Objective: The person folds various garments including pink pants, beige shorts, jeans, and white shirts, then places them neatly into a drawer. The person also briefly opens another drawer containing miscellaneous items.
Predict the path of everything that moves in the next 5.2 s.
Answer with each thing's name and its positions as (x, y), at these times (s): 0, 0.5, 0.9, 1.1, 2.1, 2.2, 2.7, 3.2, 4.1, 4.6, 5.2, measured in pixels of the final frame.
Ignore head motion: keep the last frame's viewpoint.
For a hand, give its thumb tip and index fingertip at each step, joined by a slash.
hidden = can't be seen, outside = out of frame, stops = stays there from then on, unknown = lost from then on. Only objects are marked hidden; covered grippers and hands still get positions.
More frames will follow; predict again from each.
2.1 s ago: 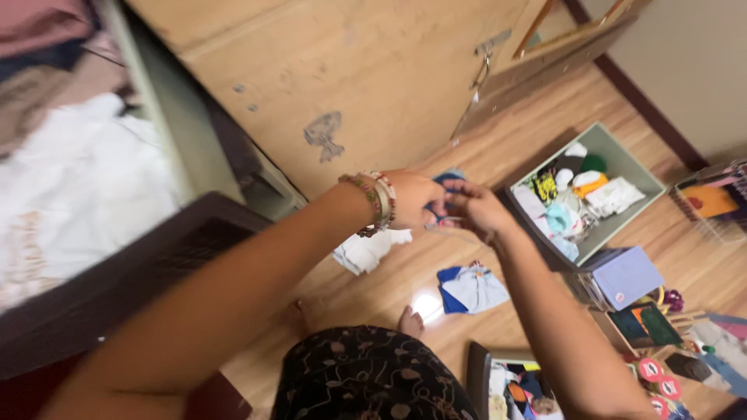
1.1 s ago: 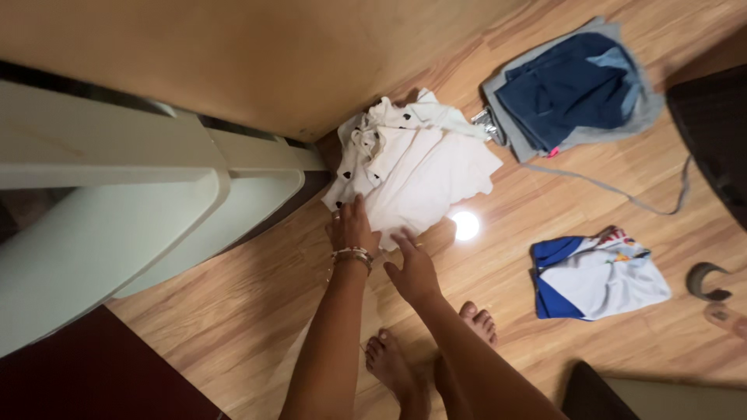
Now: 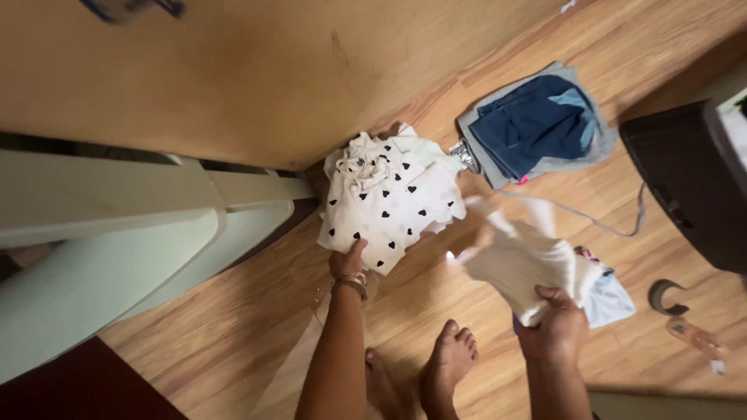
white ribbed top: (528, 259) (546, 264) (589, 231) outside hidden hidden outside outside outside stops
white top with black hearts: (388, 198) outside hidden hidden hidden hidden hidden hidden hidden hidden hidden
bundle of white shirts: hidden hidden hidden hidden (417, 234) (417, 234) (417, 234) (417, 234) (417, 234) (417, 234) (428, 185)
left hand: (361, 240)/(354, 239) (425, 312)/(392, 266) outside unknown
right hand: (544, 287)/(547, 269) (580, 317)/(575, 291) outside/(741, 411) unknown

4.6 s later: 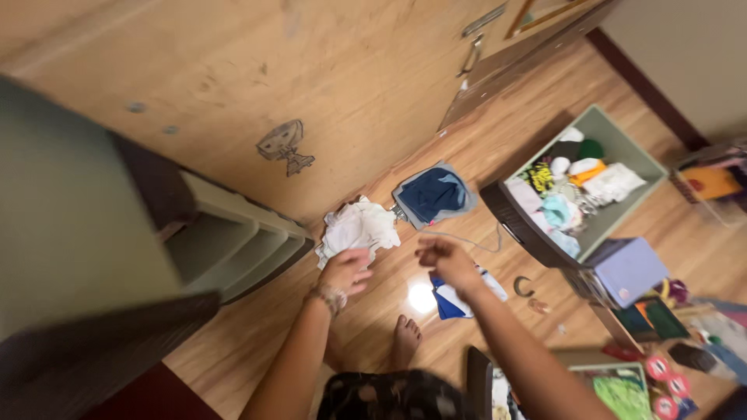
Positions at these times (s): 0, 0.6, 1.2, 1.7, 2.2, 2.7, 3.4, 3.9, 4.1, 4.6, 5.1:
bundle of white shirts: (360, 229) (366, 219) (373, 221) (362, 210) (420, 235) (477, 207) (478, 207) (402, 169) (265, 168) hidden outside
left hand: (363, 262)/(367, 253) (337, 265)/(337, 263) (344, 245)/(344, 247) (340, 237)/(350, 233) (373, 246)/(366, 247) (390, 230)/(397, 234) (471, 197)/(484, 190) (125, 325)/(307, 232) unknown
right hand: (422, 256)/(417, 243) (353, 235)/(351, 223) (358, 225)/(358, 216) (370, 219)/(369, 205) (434, 226)/(429, 217) (511, 222)/(505, 205) (524, 241)/(502, 208) (464, 321)/(371, 185) unknown

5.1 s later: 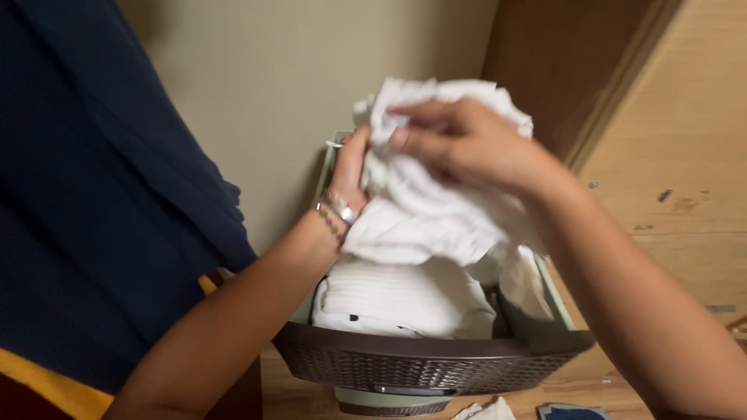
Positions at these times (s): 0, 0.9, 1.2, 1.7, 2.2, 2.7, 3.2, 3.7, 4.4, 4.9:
bundle of white shirts: (434, 187) (388, 282) (403, 275) (396, 276) (418, 282) stops
folded white collared shirts: (484, 411) (484, 411) (484, 411) (484, 411) (484, 411) (484, 411) (484, 411) (493, 405) outside outside
left hand: (378, 128)/(400, 126) (349, 230)/(336, 217) (369, 255)/(356, 245) (326, 288)/(333, 275) (475, 263)/(481, 244) outside outside (460, 416)/outside outside outside
right hand: (404, 146)/(395, 124) (387, 274)/(380, 235) (384, 304)/(347, 276) (443, 317)/(390, 263) (514, 286)/(487, 238) outside/(650, 408) outside outside outside outside

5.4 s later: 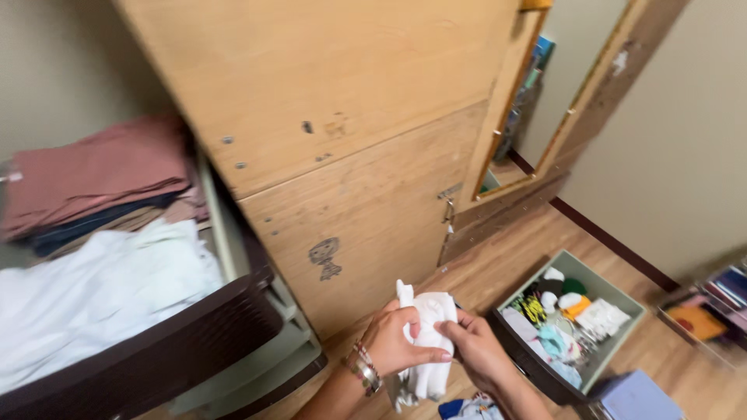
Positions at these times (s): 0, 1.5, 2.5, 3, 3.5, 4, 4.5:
folded white collared shirts: (426, 338) outside outside outside outside outside outside
left hand: (443, 358)/(408, 336) outside (44, 294)/(9, 230) (72, 339)/(77, 252) (83, 328)/(90, 253) (65, 282)/(88, 294) (120, 344)/(123, 354)
right hand: (439, 325)/(429, 321) (152, 136)/(114, 174) (145, 229)/(147, 171) (131, 324)/(106, 241) (133, 315)/(113, 240) (142, 362)/(145, 356) (135, 347)/(138, 345)

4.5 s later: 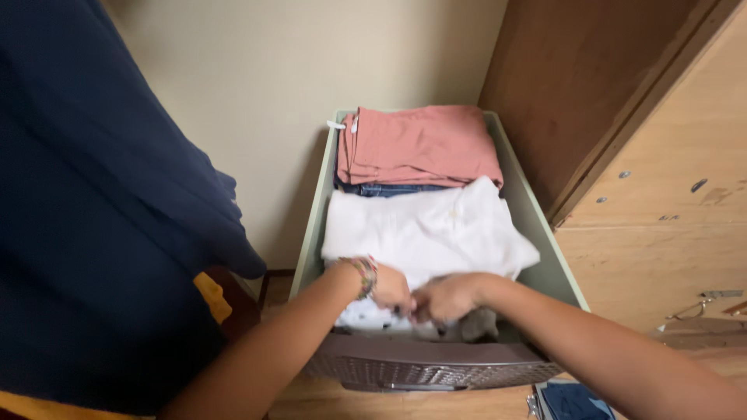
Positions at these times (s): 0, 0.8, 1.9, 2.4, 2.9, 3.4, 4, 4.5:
left hand: (410, 315)/(397, 320) (391, 333)/(392, 334) outside outside outside outside outside outside
right hand: (421, 324)/(410, 319) (448, 336)/(417, 323) outside outside outside outside outside outside

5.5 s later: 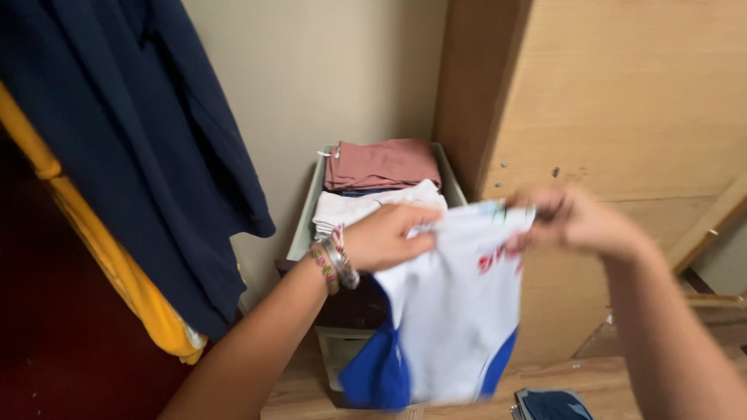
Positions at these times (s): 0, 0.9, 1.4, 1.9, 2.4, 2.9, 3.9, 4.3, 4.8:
blue and white T-shirt: (444, 303) (401, 99) (385, 205) (384, 205) (387, 205) (390, 208) (386, 227) stops
left hand: (432, 241)/(445, 231) (360, 61)/(374, 29) (330, 204)/(337, 182) (351, 234)/(368, 184) (382, 225)/(372, 187) (379, 231)/(374, 189) (325, 186)/(312, 184) (348, 167)/(342, 161) (277, 155)/(261, 162)
right hand: (512, 241)/(505, 229) (453, 112)/(438, 109) (404, 154)/(405, 146) (395, 219)/(372, 185) (410, 229)/(386, 185) (409, 222)/(392, 183) (457, 212)/(455, 204) stops

